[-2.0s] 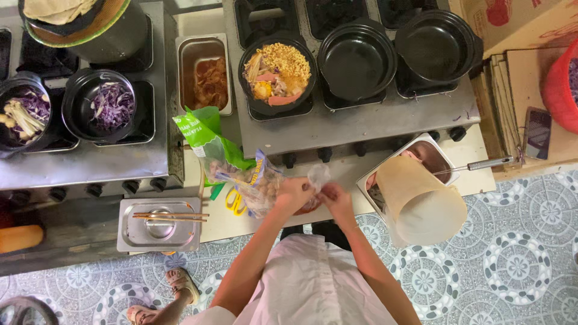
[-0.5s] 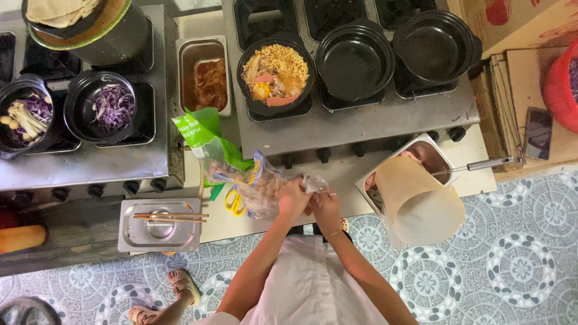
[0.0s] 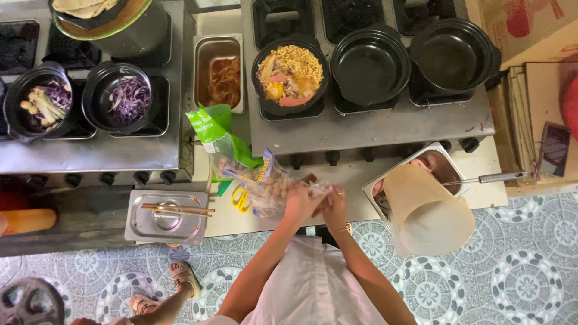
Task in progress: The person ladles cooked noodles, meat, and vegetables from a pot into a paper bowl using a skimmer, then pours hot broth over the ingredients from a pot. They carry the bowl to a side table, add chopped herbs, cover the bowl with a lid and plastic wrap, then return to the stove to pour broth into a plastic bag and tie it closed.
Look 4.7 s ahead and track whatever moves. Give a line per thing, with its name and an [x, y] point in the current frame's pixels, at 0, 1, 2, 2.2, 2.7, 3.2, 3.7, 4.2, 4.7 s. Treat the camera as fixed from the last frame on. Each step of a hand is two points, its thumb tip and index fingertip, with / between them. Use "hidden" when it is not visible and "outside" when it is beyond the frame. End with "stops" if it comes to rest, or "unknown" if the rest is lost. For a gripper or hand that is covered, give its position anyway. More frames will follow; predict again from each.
left hand: [327, 195]/[316, 193] [324, 189]/[324, 179] [328, 204]/[328, 197] [320, 190]/[319, 189] [326, 188]/[328, 193] [320, 195]/[325, 189] [335, 178]/[333, 188] [325, 199]/[339, 188] [333, 187]/[334, 191]
right hand: [320, 191]/[318, 185] [314, 186]/[316, 181] [320, 177]/[323, 172] [315, 188]/[314, 181] [319, 194]/[315, 182] [314, 192]/[310, 189] [318, 194]/[321, 184] [326, 189]/[326, 188] [326, 189]/[325, 184]

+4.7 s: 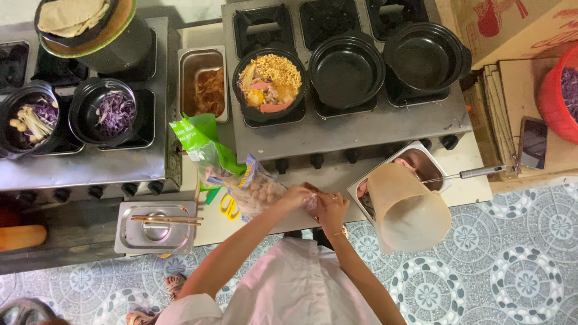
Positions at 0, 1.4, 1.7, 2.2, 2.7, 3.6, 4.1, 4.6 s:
clear plastic bag of broth: [312, 202] outside outside outside outside outside outside outside
left hand: [322, 190]/[324, 194] outside outside outside outside outside outside outside
right hand: [314, 193]/[314, 188] outside outside outside outside outside outside outside

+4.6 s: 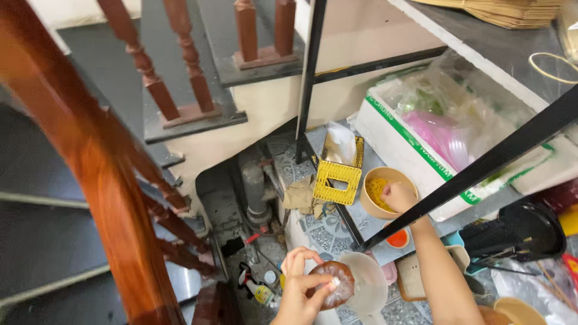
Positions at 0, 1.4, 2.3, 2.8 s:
clear plastic bag of broth: [332, 283] outside outside outside
left hand: [334, 288]/[331, 281] outside outside outside
right hand: [381, 192]/[383, 193] outside outside outside

